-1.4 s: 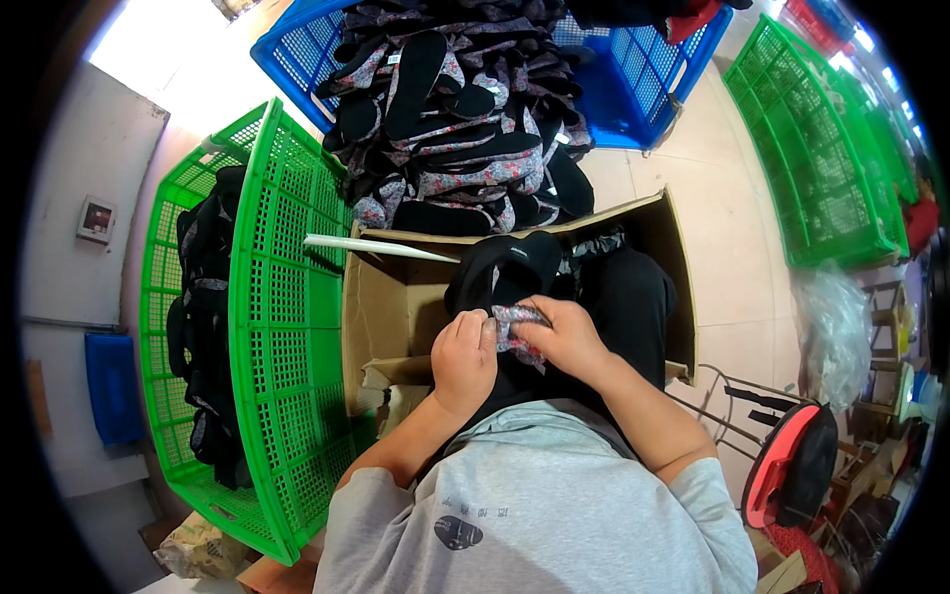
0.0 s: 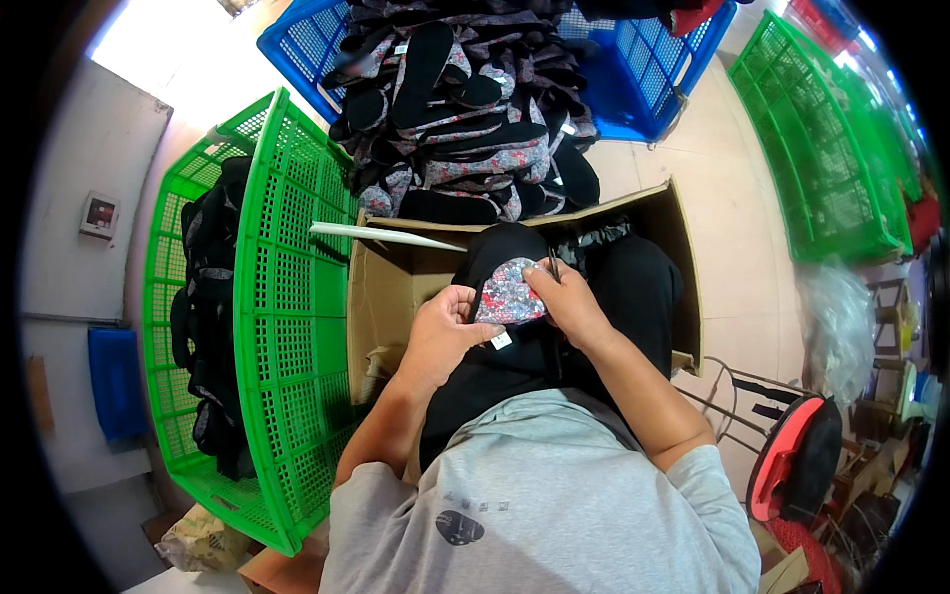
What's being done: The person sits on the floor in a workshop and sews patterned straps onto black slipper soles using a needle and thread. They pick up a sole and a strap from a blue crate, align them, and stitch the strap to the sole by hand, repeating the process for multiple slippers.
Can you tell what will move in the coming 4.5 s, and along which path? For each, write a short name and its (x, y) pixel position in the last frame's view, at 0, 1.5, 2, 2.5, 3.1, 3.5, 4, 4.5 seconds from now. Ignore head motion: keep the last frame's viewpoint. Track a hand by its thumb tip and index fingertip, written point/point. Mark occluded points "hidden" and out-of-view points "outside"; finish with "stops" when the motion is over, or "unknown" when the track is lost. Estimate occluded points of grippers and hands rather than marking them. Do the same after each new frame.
black slipper with floral lining: (509, 294) (496, 311) (480, 317) (494, 321) (496, 322) (501, 323) (502, 310) (509, 276)
small dark scissors: (554, 267) (541, 309) (559, 287) (529, 304) (537, 299) (547, 288) (541, 305) (537, 303)
left hand: (499, 328)/(486, 300) (506, 345)/(492, 303) (484, 354)/(475, 313) (498, 360)/(491, 321) (499, 359)/(493, 319) (501, 362)/(497, 323) (507, 338)/(507, 309) (485, 267)/(479, 265)
right hand: (526, 269)/(526, 278) (513, 317)/(509, 312) (561, 280)/(536, 270) (527, 309)/(526, 301) (540, 298)/(533, 292) (526, 306)/(535, 280) (525, 315)/(539, 314) (521, 316)/(539, 315)

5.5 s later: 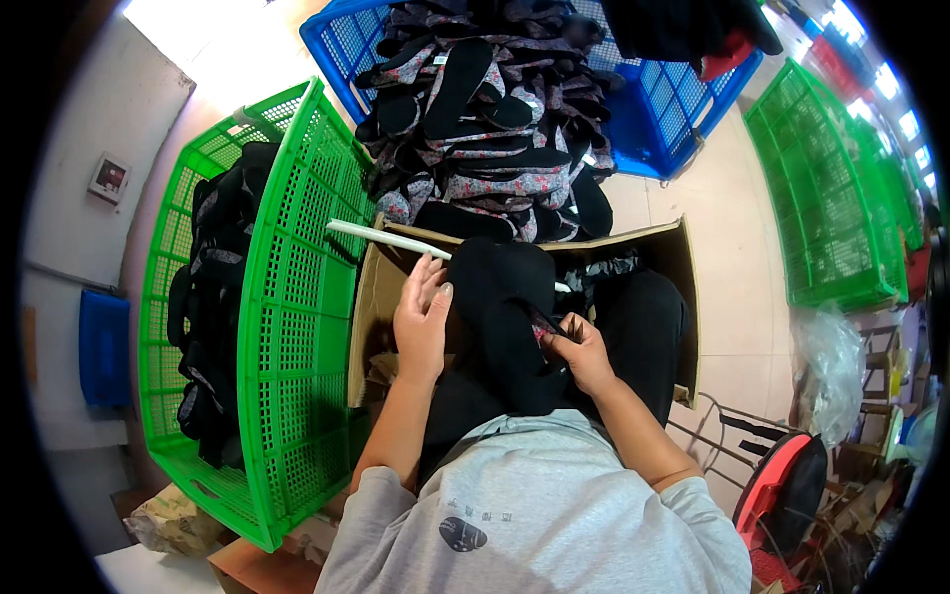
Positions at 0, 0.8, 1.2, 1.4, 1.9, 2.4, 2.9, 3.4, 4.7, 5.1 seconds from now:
black slipper with floral lining: (512, 327) (492, 351) (485, 347) (488, 346) (501, 335) (521, 356) (559, 291) (573, 280) (570, 278) (565, 284)
small dark scissors: (561, 330) (549, 334) (558, 350) (565, 340) (581, 310) (545, 343) (586, 312) (588, 318) (594, 323) hidden
left hand: (447, 289)/(430, 255) (460, 295)/(444, 257) (438, 288)/(426, 270) (432, 286)/(424, 274) (436, 287)/(427, 281) (492, 306)/(493, 261) (533, 321)/(538, 299) (589, 377)/(603, 350) (604, 312)/(590, 296) (602, 320)/(586, 302)
right hand: (545, 337)/(561, 339) (547, 345)/(550, 342) (551, 360)/(540, 346) (552, 343)/(545, 336) (566, 304)/(560, 300) (534, 359)/(529, 339) (570, 309)/(578, 304) (573, 309)/(581, 307) (569, 316)/(580, 314) (562, 321)/(574, 319)

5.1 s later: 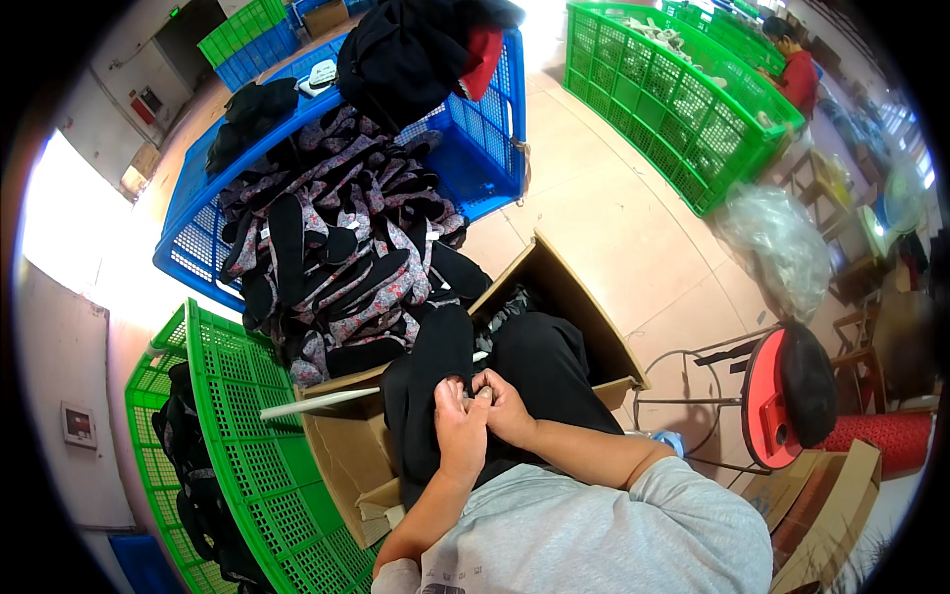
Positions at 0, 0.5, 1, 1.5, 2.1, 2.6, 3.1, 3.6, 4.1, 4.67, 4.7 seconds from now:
black slipper with floral lining: (442, 374) (443, 376) (448, 374) (412, 385) (413, 441) (414, 448) stops
left hand: (484, 388)/(465, 380) (486, 390)/(466, 381) (491, 395)/(469, 377) (431, 397)/(415, 388) (429, 464)/(426, 466) (432, 472)/(430, 476) (446, 462)/(458, 453) (453, 455)/(448, 431) stops
right hand: (464, 402)/(473, 394) (463, 403)/(474, 395) (466, 404)/(475, 395) (455, 406)/(450, 401) (452, 396)/(445, 396) (454, 401)/(446, 400) (456, 419)/(447, 414) (453, 416)/(445, 410) (457, 421)/(448, 414) stops

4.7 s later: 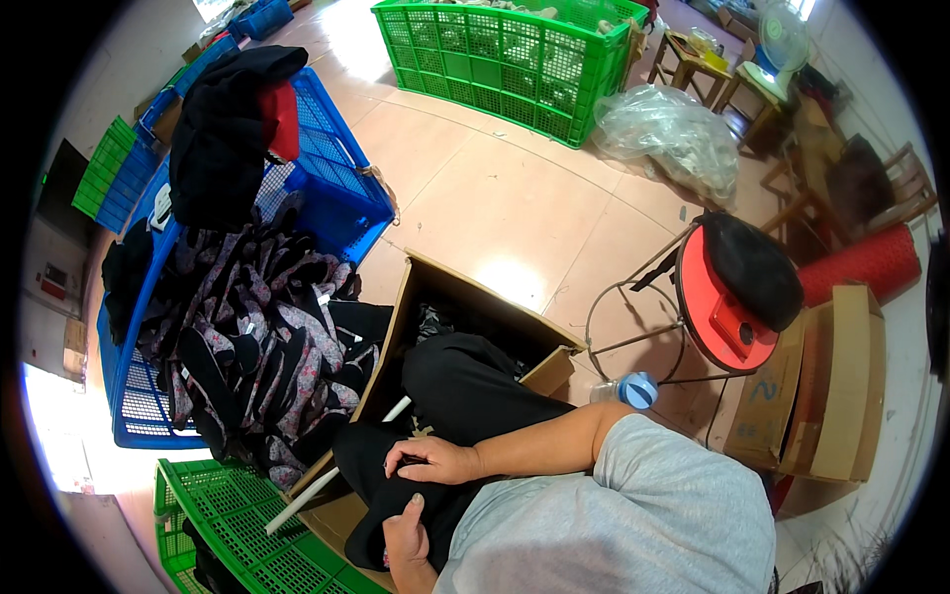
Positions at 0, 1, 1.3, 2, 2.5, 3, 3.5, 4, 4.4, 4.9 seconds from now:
black slipper with floral lining: (390, 509) (395, 514) (392, 513) (413, 490) (411, 486) (182, 582) hidden hidden hidden hidden
small dark scissors: hidden hidden hidden (429, 406) (421, 390) (417, 425) (416, 444) (412, 443) (281, 422) (289, 401)
floral slippers with black soles: (280, 465) (280, 465) (280, 465) (280, 465) (280, 465) (280, 465) (280, 465) (287, 459) (287, 454) (283, 424)
left hand: (420, 498)/(405, 481) (427, 493)/(416, 479) (388, 480)/(393, 473) (349, 564)/(332, 552) (392, 522)/(403, 506) outside/(230, 581) (281, 468)/(275, 474) (293, 454)/(277, 465) (292, 458)/(281, 461) (330, 418)/(316, 412)
right hand: (404, 475)/(395, 471) (403, 468)/(392, 463) (401, 451)/(395, 449) (412, 411)/(410, 413) (405, 391)/(406, 401) (407, 410)/(405, 414) (408, 439)/(402, 440) (410, 444)/(404, 443) (275, 426)/(267, 427) (279, 391)/(274, 390)

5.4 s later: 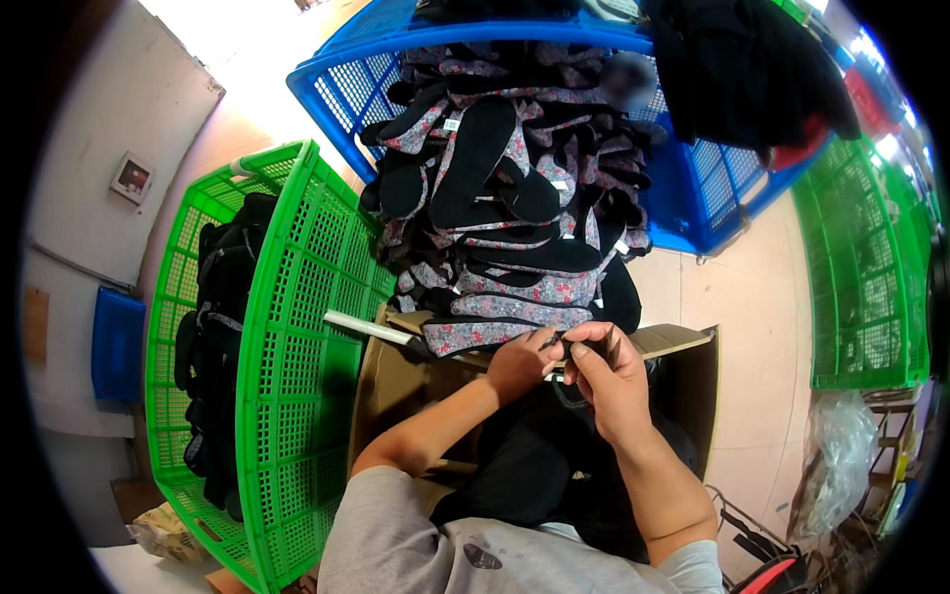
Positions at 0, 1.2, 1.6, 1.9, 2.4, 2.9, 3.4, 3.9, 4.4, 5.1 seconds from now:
small dark scissors: (576, 365) (607, 338) (643, 330) (644, 323) (634, 322) (627, 322) (606, 320) (599, 318) (599, 320) (521, 392)
floral slippers with black soles: (497, 325) (519, 325) stops
floral slipper with black sole: hidden hidden hidden hidden hidden hidden (406, 282) (402, 287) (396, 285) (420, 367)
left hand: (555, 362)/(558, 350) (414, 265)/(417, 261) (406, 281)/(408, 287) (399, 281)/(407, 285) (396, 276)/(379, 272) (397, 272)/(378, 261) (410, 275)/(398, 265) (410, 281)/(394, 275) (393, 277)/(389, 274) (403, 388)/(391, 343)
right hand: (576, 345)/(573, 334) (616, 319)/(608, 310) (657, 316)/(654, 306) (660, 309)/(659, 301) (645, 308)/(643, 300) (640, 310)/(637, 301) (621, 306)/(617, 298) (603, 306)/(599, 298) (592, 311)/(587, 302) (510, 409)/(504, 370)

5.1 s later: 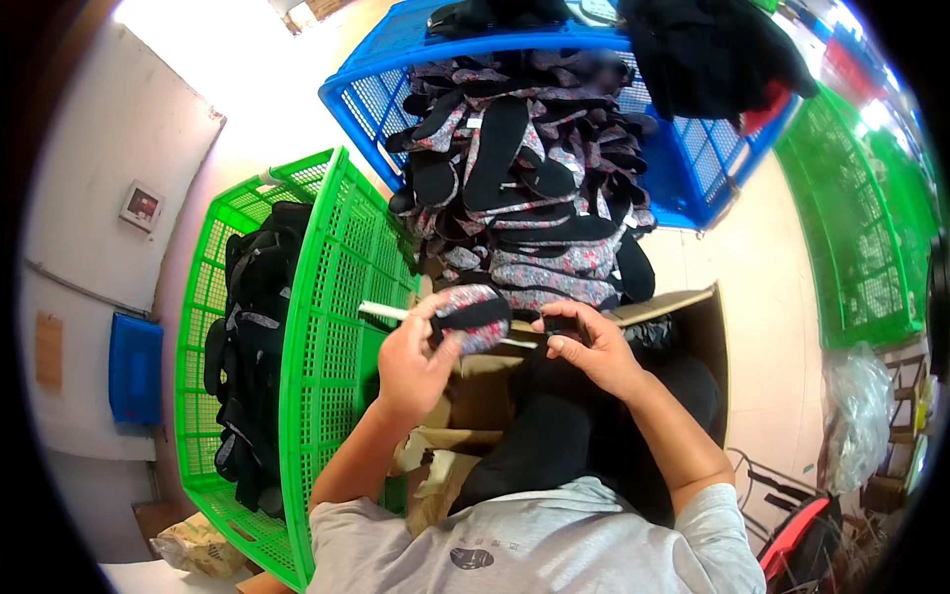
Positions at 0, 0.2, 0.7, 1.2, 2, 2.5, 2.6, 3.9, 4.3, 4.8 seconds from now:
small dark scissors: (561, 327) (560, 375) (593, 429) (614, 423) (588, 427) (584, 425) (585, 425) (604, 451) (588, 460) (581, 454)
floral slipper with black sole: (471, 316) (516, 412) (498, 451) stops
left hand: (456, 337)/(444, 297) (502, 433)/(497, 386) (554, 472)/(548, 426) (556, 472)/(550, 423) (559, 458)/(554, 418) (548, 437)/(541, 418) (546, 439)/(539, 420) (552, 442)/(551, 436) stops
right hand: (554, 342)/(544, 311) (552, 418)/(549, 374) (585, 427)/(588, 422) (609, 420)/(608, 407) (569, 442)/(569, 422) (567, 443)/(566, 423) (567, 443)/(567, 422) (616, 450)/(598, 430) (593, 464)/(582, 456) (588, 455)/(590, 454)

